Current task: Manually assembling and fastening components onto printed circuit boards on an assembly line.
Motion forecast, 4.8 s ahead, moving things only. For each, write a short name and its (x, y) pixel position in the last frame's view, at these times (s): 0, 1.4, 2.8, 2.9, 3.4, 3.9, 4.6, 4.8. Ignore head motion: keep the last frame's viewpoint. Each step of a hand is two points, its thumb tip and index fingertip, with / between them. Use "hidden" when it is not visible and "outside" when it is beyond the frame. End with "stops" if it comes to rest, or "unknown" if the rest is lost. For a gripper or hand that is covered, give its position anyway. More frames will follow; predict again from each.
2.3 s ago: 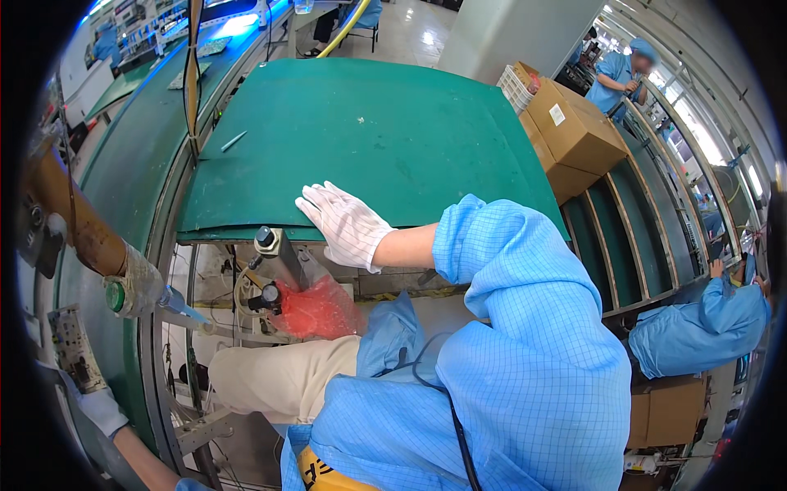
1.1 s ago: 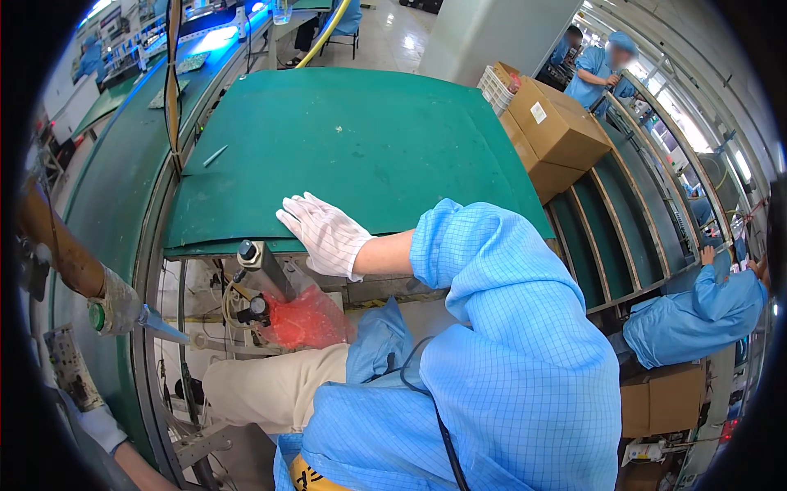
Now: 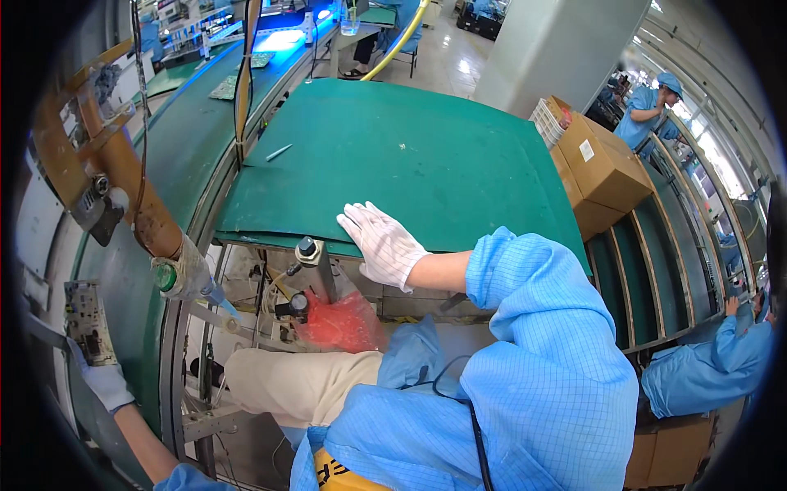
left hand: (77, 345)/(77, 326) (78, 339)/(80, 321) (77, 340)/(77, 321) (77, 339)/(78, 320) (77, 338)/(78, 319) (75, 336)/(74, 316) stops

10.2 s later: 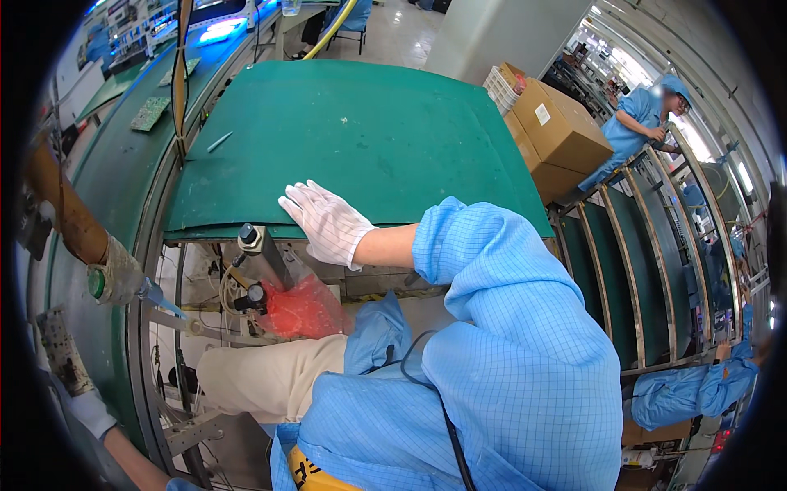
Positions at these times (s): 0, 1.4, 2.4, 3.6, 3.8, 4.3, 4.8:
cream circuit board: (149, 114) (149, 114) (149, 119) (75, 282) (71, 298) (72, 380) outside

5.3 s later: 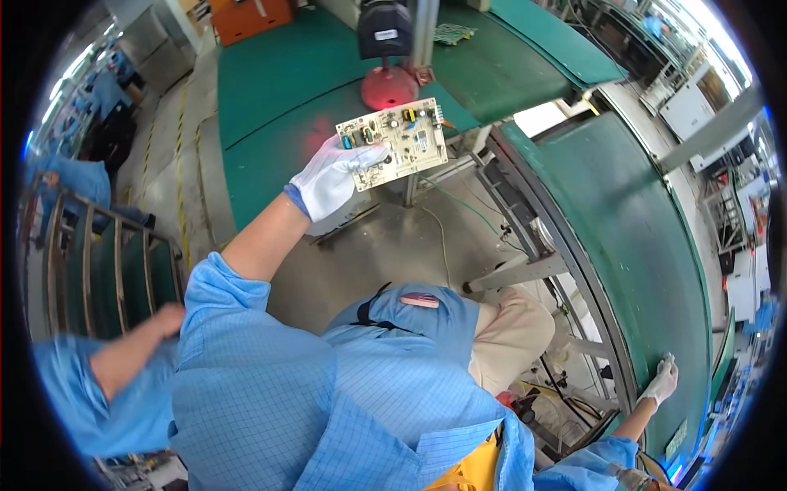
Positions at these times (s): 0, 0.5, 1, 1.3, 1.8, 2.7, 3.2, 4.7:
cream circuit board: (393, 144) (362, 119) (365, 103) (375, 94) (374, 97) (530, 213) (571, 306) (601, 355)
brown glue dispenser with blue nozzle: (658, 486) (658, 486) (658, 486) (658, 486) (658, 486) (707, 441) (712, 425) (714, 393)
left hand: (383, 148)/(393, 134) (356, 119)/(369, 110) (347, 92)/(362, 93) (339, 84)/(356, 86) (336, 85)/(353, 88) (519, 212)/(543, 216) (571, 305)/(591, 301) (571, 371)/(589, 345)
right hand: (670, 355)/(666, 356) (672, 355)/(667, 358) (672, 352)/(666, 356) (674, 361)/(682, 361) (677, 452)/(683, 426) (702, 414)/(695, 384) (708, 401)/(722, 367) (711, 407)/(723, 344)

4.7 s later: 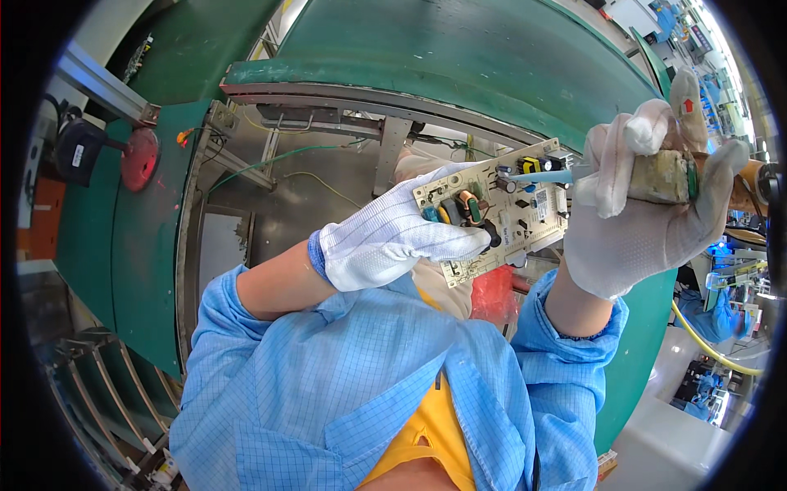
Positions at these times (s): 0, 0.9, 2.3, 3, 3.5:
cream circuit board: (494, 211) (490, 227) (476, 220) (457, 198) (458, 201)
left hand: (484, 243)/(490, 184) (444, 256)/(490, 243) (429, 252)/(475, 229) (391, 177)/(422, 166) (416, 239)/(427, 168)
right hand: (720, 176)/(674, 78) (716, 162)/(664, 85) (732, 173)/(658, 92) (712, 168)/(654, 100) (721, 180)/(657, 107)

